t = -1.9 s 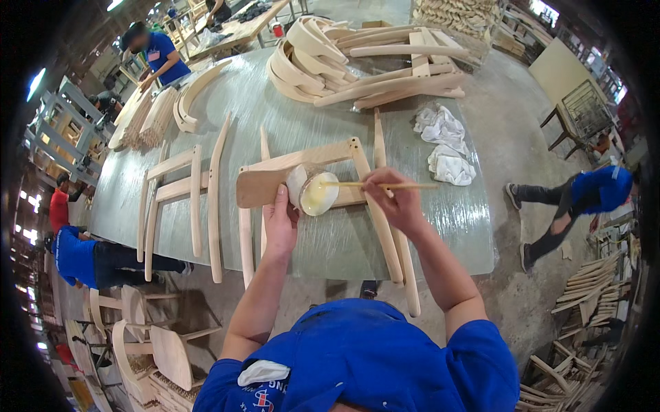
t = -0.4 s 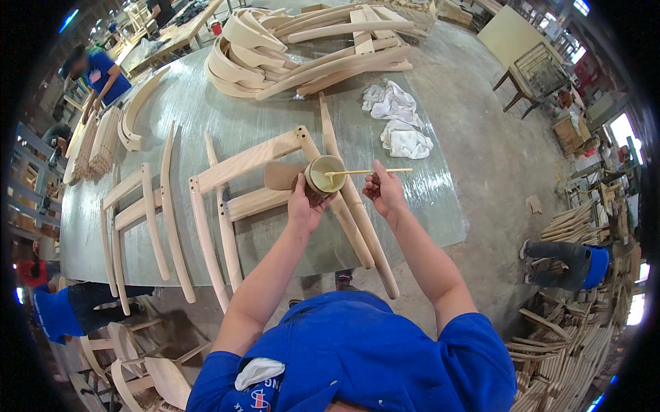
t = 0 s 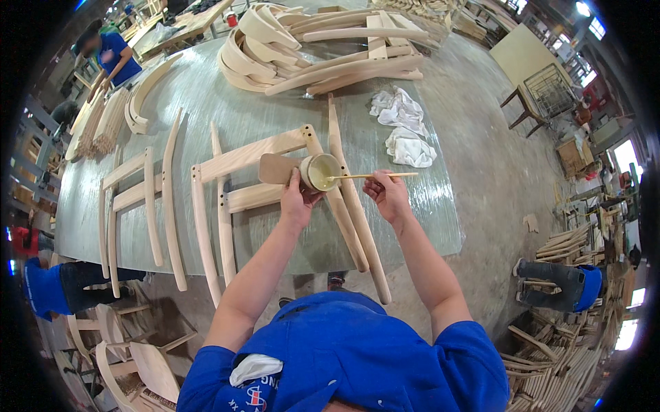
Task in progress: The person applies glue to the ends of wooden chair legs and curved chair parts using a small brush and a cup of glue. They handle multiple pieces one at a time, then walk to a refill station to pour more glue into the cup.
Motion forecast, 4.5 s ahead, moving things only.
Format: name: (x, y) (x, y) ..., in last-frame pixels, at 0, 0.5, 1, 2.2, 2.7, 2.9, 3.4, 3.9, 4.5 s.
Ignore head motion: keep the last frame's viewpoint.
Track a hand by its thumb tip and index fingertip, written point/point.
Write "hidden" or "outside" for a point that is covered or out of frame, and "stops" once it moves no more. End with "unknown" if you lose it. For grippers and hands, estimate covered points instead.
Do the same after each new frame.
glue cup with cardboard flap: (319, 172) (318, 177) (309, 169) (336, 165) (301, 209) (290, 227) (287, 234) (286, 239) (291, 241)
thin wooden glue brush: (371, 176) (380, 170) (361, 172) (382, 173) (377, 151) (368, 151) (367, 146) (353, 148) (352, 152)
left hand: (295, 170)/(305, 167) (290, 169)/(298, 163) (276, 165)/(285, 157) (313, 163)/(327, 160) (279, 206)/(293, 203) (268, 224)/(283, 220) (266, 233)/(282, 229) (266, 238)/(281, 234) (268, 239)/(284, 235)
right hand: (377, 172)/(377, 172) (370, 169)/(370, 172) (366, 165)/(364, 172) (385, 169)/(383, 173) (367, 154)/(373, 155) (358, 155)/(365, 156) (357, 151)/(363, 150) (346, 154)/(351, 154) (346, 157)/(353, 158)

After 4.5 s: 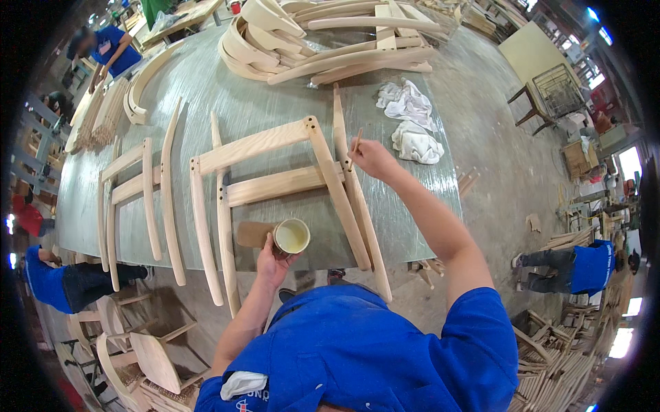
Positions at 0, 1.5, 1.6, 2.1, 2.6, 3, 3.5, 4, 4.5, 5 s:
glue cup with cardboard flap: (291, 237) (296, 237) (298, 234) (389, 177) (416, 169) stops
thin wooden glue brush: (356, 145) (383, 166) (385, 169) (434, 196) (431, 201) stops
wooden chair leg frame: (270, 170) (270, 170) (270, 170) (270, 170) (270, 170) (270, 170) (270, 170) (270, 170) (287, 168) (263, 174)
wooden chair leg frame: (130, 180) (130, 180) (130, 180) (130, 180) (130, 180) (130, 182) (125, 184) (102, 202) (89, 200) (89, 200)
left hand: (268, 234)/(285, 230) (273, 233)/(287, 228) (275, 231)/(288, 226) (372, 162)/(373, 167) (370, 147)/(368, 145) (184, 246)/(171, 245) (167, 266)/(158, 262) (132, 280)/(123, 273) (158, 274)/(160, 273) (235, 305)/(237, 306)
right hand: (350, 152)/(357, 152) (387, 160)/(389, 166) (388, 161)/(390, 167) (442, 199)/(439, 197) (442, 202)/(433, 196) (404, 207)/(400, 205) (307, 213)/(307, 212) (288, 219)/(289, 218) (374, 238)/(383, 233) (372, 270)/(380, 251)

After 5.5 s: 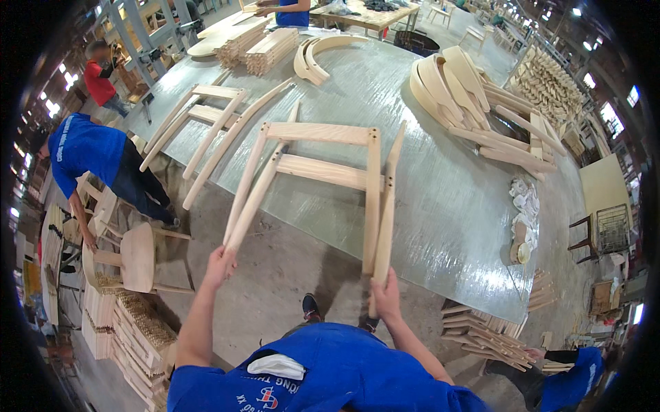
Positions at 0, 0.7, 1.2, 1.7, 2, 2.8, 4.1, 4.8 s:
wooden chair leg frame: (323, 161) (305, 151) stops
pair of curved wooden backrests: (464, 72) (464, 72) (464, 72) (453, 68) (457, 70) (474, 153) (461, 245) (461, 245)
curved wooden backrest: hidden hidden (423, 81) (423, 81) (423, 81) (423, 81) (423, 82) (400, 73)
left hand: (234, 248)/(236, 252) (363, 241)/(366, 231) (413, 153)/(412, 149) (453, 81)/(447, 77) (456, 78)/(447, 77) (433, 151)/(440, 154) (435, 87)/(421, 77) (403, 109)/(396, 95)
right hand: (374, 281)/(386, 265) (415, 298)/(415, 289) (487, 167)/(488, 161) (463, 72)/(475, 73) (461, 74)/(467, 79) (469, 199)/(460, 180) (445, 240)/(433, 242) (477, 244)/(472, 235)

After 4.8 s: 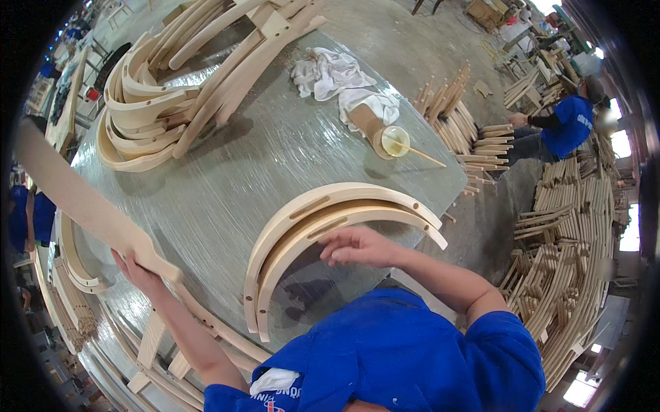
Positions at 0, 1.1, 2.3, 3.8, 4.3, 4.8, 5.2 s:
glue cup with cardboard flap: (392, 142) (392, 142) (408, 153) (251, 389) (240, 353) (265, 366) (268, 368)
thin wooden glue brush: (419, 153) (419, 153) (435, 141) (261, 320) (243, 292) (229, 292) (221, 289)
curved wooden backrest: (93, 211) (315, 186) (285, 194) stops
left hand: (132, 250)/(116, 241) (230, 277)/(221, 257) (369, 133)/(369, 138) (219, 373)/(212, 358) (220, 347)/(218, 328) (249, 368)/(246, 350) (252, 368)/(250, 350)
right hand: (337, 254)/(322, 241) (415, 198)/(414, 192) (432, 136)/(428, 142) (267, 306)/(269, 307) (245, 271)/(255, 276) (229, 305)/(236, 295) (226, 303)/(229, 292)

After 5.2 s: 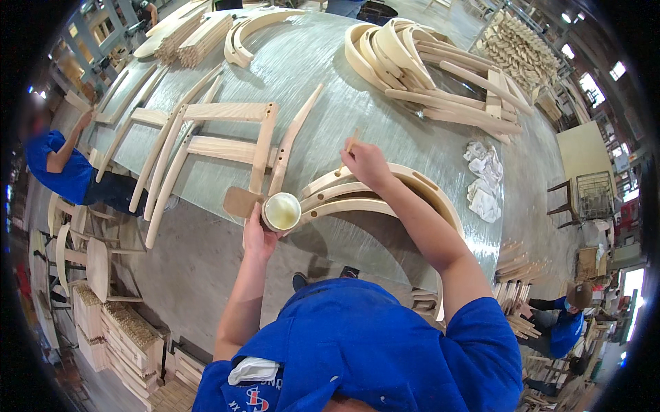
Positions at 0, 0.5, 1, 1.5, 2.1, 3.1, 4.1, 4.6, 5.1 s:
glue cup with cardboard flap: (279, 212) (290, 213) (301, 210) (286, 192) (284, 183) (265, 214) (278, 209) (274, 201) (278, 197)
thin wooden glue brush: (349, 147) (352, 147) (349, 146) (335, 164) (330, 183) (332, 175) (331, 173) (332, 187) (333, 195)
left hand: (255, 205)/(272, 200) (265, 203)/(275, 199) (277, 199)/(287, 195) (258, 182)/(265, 175) (254, 174)/(264, 167) (239, 208)/(250, 202) (254, 200)/(261, 193) (246, 191)/(252, 181) (249, 189)/(259, 179)
right hand: (341, 153)/(348, 154) (343, 154)/(349, 156) (341, 153)/(348, 154) (325, 168)/(332, 174) (337, 177)/(335, 182) (323, 181)/(330, 180) (317, 179)/(327, 182) (324, 184)/(328, 187) (337, 189)/(336, 191)

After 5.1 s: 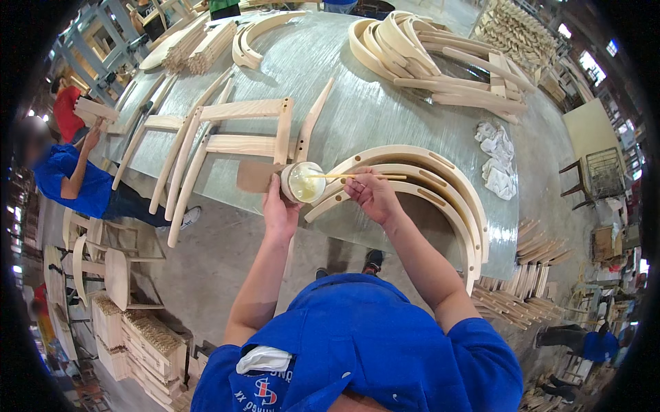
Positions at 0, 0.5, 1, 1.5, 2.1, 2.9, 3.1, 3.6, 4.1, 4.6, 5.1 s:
glue cup with cardboard flap: (303, 182) (308, 207) (316, 234) (309, 234) (291, 234) (303, 256) (313, 259) (318, 255) (316, 230) (309, 216) (313, 217)
thin wooden glue brush: (357, 176) (403, 151) (368, 155) (350, 182) (349, 186) (342, 181) (345, 183) (346, 178) (345, 205) (354, 196) (385, 149)
left hand: (275, 176)/(283, 167) (285, 193)/(292, 190) (300, 214)/(308, 216) (288, 216)/(297, 216) (268, 221)/(281, 220) (277, 250)/(291, 244) (286, 255)/(299, 248) (293, 254)/(301, 245) (287, 233)/(294, 221) (281, 219)/(291, 208) (288, 219)/(295, 211)
right hand: (360, 170)/(359, 173) (382, 149)/(383, 157) (356, 160)/(367, 163) (342, 184)/(350, 184) (339, 188)/(348, 190) (334, 188)/(342, 185) (337, 188)/(343, 184) (338, 182)/(347, 180) (345, 191)/(351, 195) (362, 187)/(362, 189) (372, 148)/(377, 154)

